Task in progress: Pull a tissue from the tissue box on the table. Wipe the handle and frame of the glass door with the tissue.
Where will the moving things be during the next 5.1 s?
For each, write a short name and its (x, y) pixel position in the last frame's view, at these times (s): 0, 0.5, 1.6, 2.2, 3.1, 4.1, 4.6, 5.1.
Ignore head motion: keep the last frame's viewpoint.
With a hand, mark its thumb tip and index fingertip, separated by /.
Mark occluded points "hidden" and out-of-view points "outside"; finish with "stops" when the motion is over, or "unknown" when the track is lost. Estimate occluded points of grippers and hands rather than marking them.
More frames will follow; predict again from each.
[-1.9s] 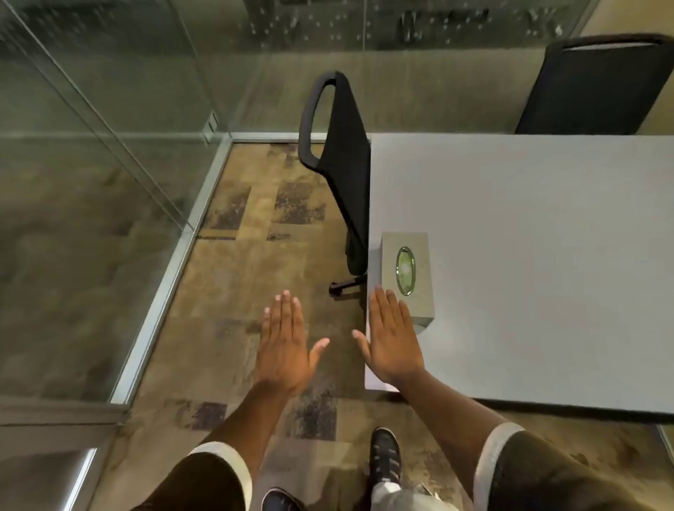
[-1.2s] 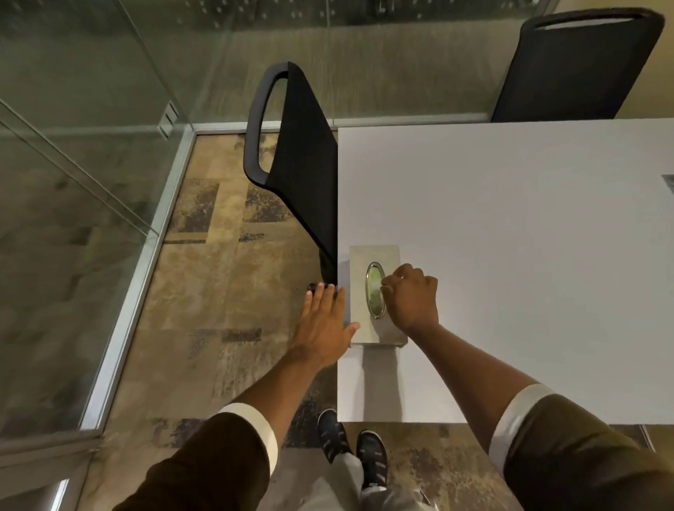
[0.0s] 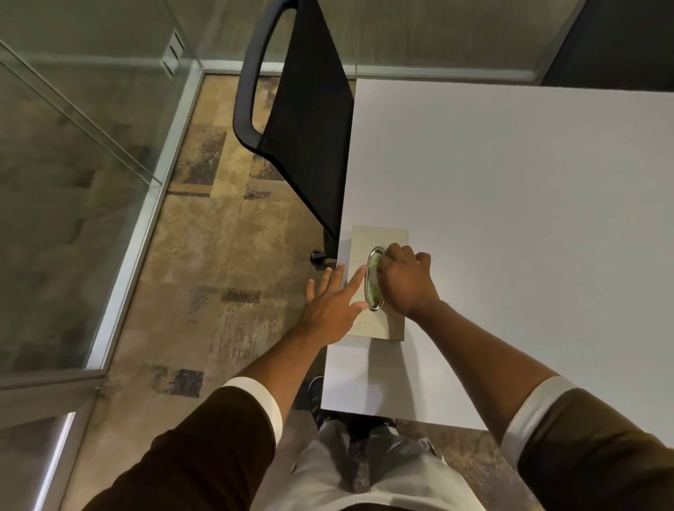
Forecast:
white tissue: hidden hidden (381, 272) (388, 270) (359, 286) (107, 419) outside outside
left hand: (363, 299)/(360, 264) (364, 299)/(360, 264) (374, 289)/(348, 252) (375, 289)/(349, 251) (342, 287)/(347, 278) (59, 427)/(77, 407) outside outside
right hand: (383, 281)/(386, 271) (386, 263)/(386, 256) (390, 259)/(387, 265) (403, 252)/(401, 255) (378, 239)/(370, 245) (93, 393)/(91, 385) outside outside

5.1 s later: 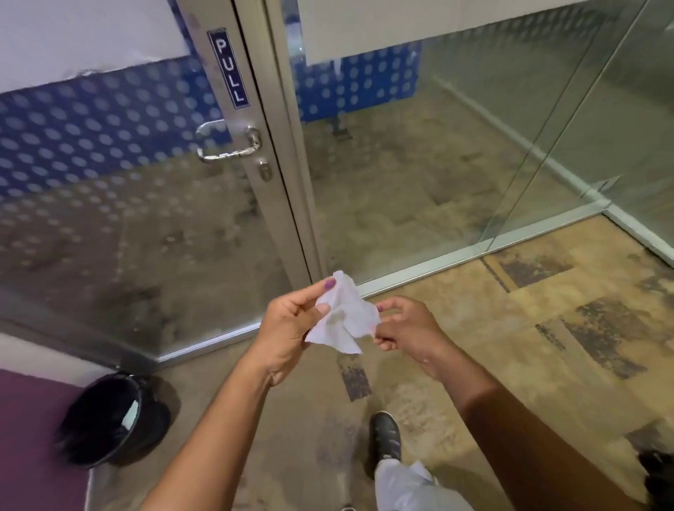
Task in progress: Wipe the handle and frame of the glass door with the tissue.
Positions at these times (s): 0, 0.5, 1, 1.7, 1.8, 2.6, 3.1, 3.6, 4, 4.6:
white tissue: (343, 315) (299, 229) (266, 236) (208, 203) (219, 204) (216, 158) (224, 161) (238, 179) (260, 142) (252, 140)
left hand: (328, 307)/(333, 284) (295, 228)/(290, 209) (229, 245)/(220, 223) (167, 199)/(213, 196) (171, 193)/(210, 195) (175, 166)/(193, 162) (214, 163)/(220, 164) (229, 178)/(233, 170) (237, 180)/(246, 178) (170, 149)/(164, 124)
right hand: (377, 335)/(374, 316) (329, 247)/(302, 280) (279, 220)/(274, 217) (204, 186)/(218, 185) (212, 180)/(219, 186) (229, 129)/(226, 136) (218, 166)/(209, 128) (237, 175)/(231, 164) (268, 134)/(264, 133) (249, 133)/(251, 136)

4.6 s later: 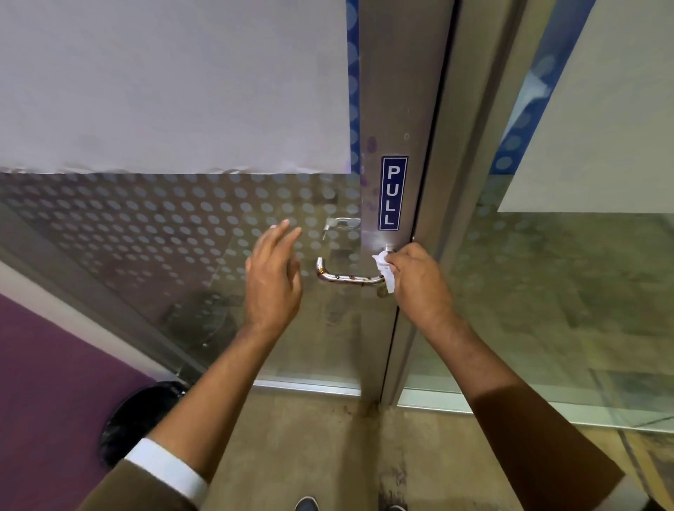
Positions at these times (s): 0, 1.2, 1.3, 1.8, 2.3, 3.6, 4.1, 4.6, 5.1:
white tissue: (384, 270) (370, 287) (366, 287) (367, 285) (366, 286) (332, 287) (323, 283) (317, 279) (314, 276)
left hand: (289, 261)/(293, 232) (283, 246)/(300, 206) (284, 246)/(300, 206) (282, 247)/(299, 206) (281, 248)/(299, 206) (271, 248)/(299, 208) (264, 246)/(297, 209) (258, 244)/(292, 211) (254, 240)/(286, 208)
right hand: (384, 264)/(385, 262) (379, 281)/(375, 278) (377, 280)/(374, 278) (375, 279)/(373, 274) (373, 288)/(374, 280) (338, 288)/(340, 281) (330, 284)/(333, 278) (323, 277)/(328, 279) (323, 271)/(324, 274)

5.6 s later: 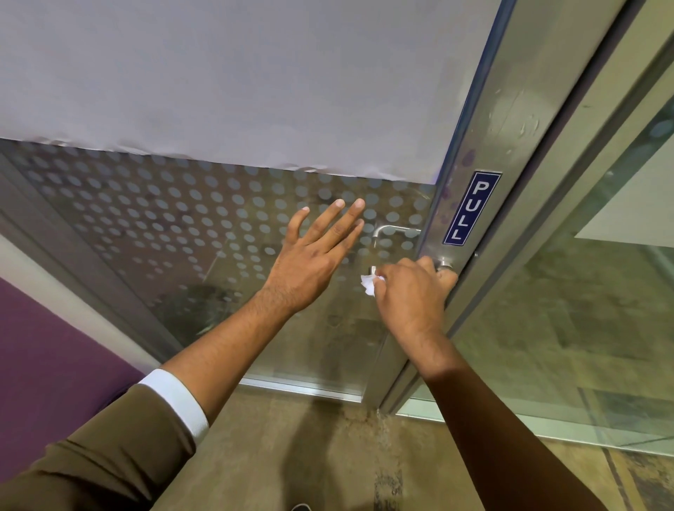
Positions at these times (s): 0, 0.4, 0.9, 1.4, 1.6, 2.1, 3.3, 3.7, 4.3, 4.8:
white tissue: (370, 281) (362, 273) (367, 280) (407, 297) (418, 298) (432, 296) (441, 293) (442, 305) (480, 186) (462, 156)
left hand: (312, 246)/(353, 214) (310, 247)/(353, 214) (311, 247)/(353, 214) (312, 251)/(353, 215) (315, 254)/(353, 216) (327, 266)/(353, 217) (326, 265)/(352, 218) (327, 267)/(353, 219) (324, 271)/(354, 220) (340, 258)/(363, 210)
right hand: (385, 274)/(383, 284) (373, 272)/(374, 278) (381, 277)/(379, 282) (422, 303)/(415, 287) (430, 303)/(424, 286) (441, 298)/(436, 283) (441, 291)/(443, 300) (449, 310)/(452, 298) (476, 189)/(494, 189) (479, 171)/(474, 154)

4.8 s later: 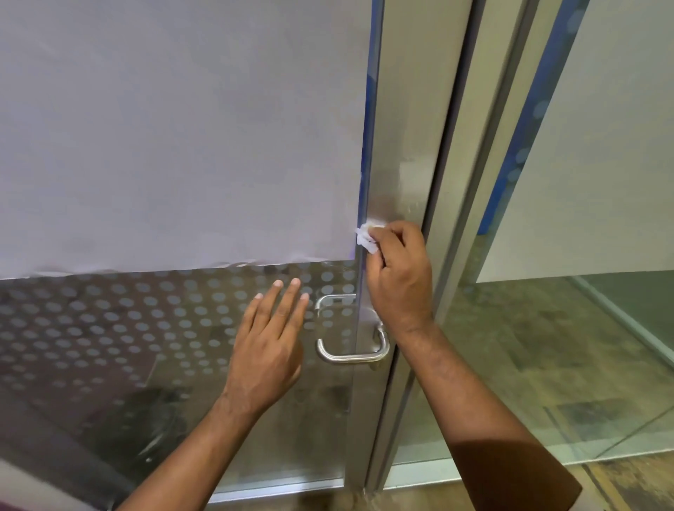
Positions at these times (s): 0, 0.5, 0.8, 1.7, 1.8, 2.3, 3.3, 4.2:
white tissue: (369, 236) (369, 243) (366, 253) (364, 254) (361, 267) (361, 268) (365, 267) (366, 224)
left hand: (284, 339)/(297, 291) (315, 244)/(310, 203) stops
right hand: (385, 246)/(377, 233) (380, 258)/(378, 245) (379, 262)/(378, 261) (373, 261)/(374, 262) (370, 270)/(372, 273) (372, 271)/(372, 271) (375, 271)/(376, 275) (375, 228)/(381, 235)

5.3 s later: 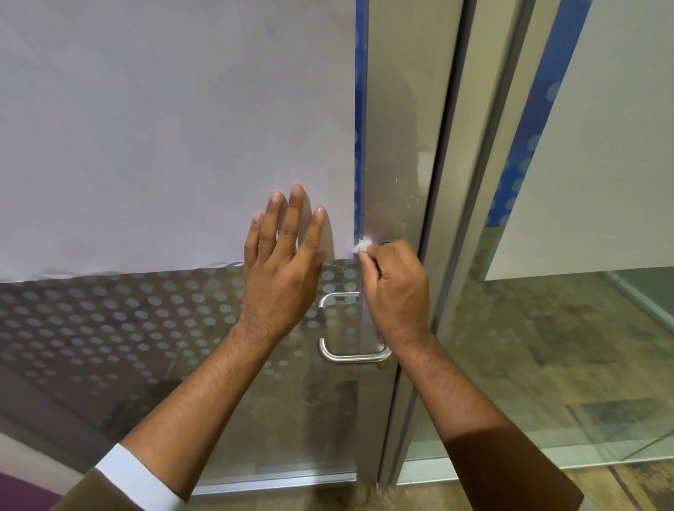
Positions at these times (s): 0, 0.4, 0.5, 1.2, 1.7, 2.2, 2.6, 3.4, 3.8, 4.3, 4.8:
white tissue: (362, 245) (360, 312) (364, 305) (371, 284) (372, 305) (385, 262) (373, 243) (369, 251) (364, 291) (362, 291) (365, 242)
left hand: (312, 243)/(304, 203) (313, 244)/(304, 205) (314, 246)/(306, 207) (359, 292)/(366, 298) (365, 310)/(370, 309) (352, 286)/(342, 252) (330, 269)/(323, 210) (327, 267)/(322, 209) (327, 267)/(323, 209) (328, 266)/(337, 218) (326, 267)/(327, 210)
right hand: (367, 256)/(372, 260) (363, 315)/(370, 319) (365, 310)/(372, 313) (375, 296)/(385, 288) (367, 312)/(364, 295) (383, 264)/(383, 254) (381, 244)/(377, 237) (376, 253)/(374, 248) (370, 289)/(370, 286) (366, 292)/(365, 287) (370, 242)/(369, 237)

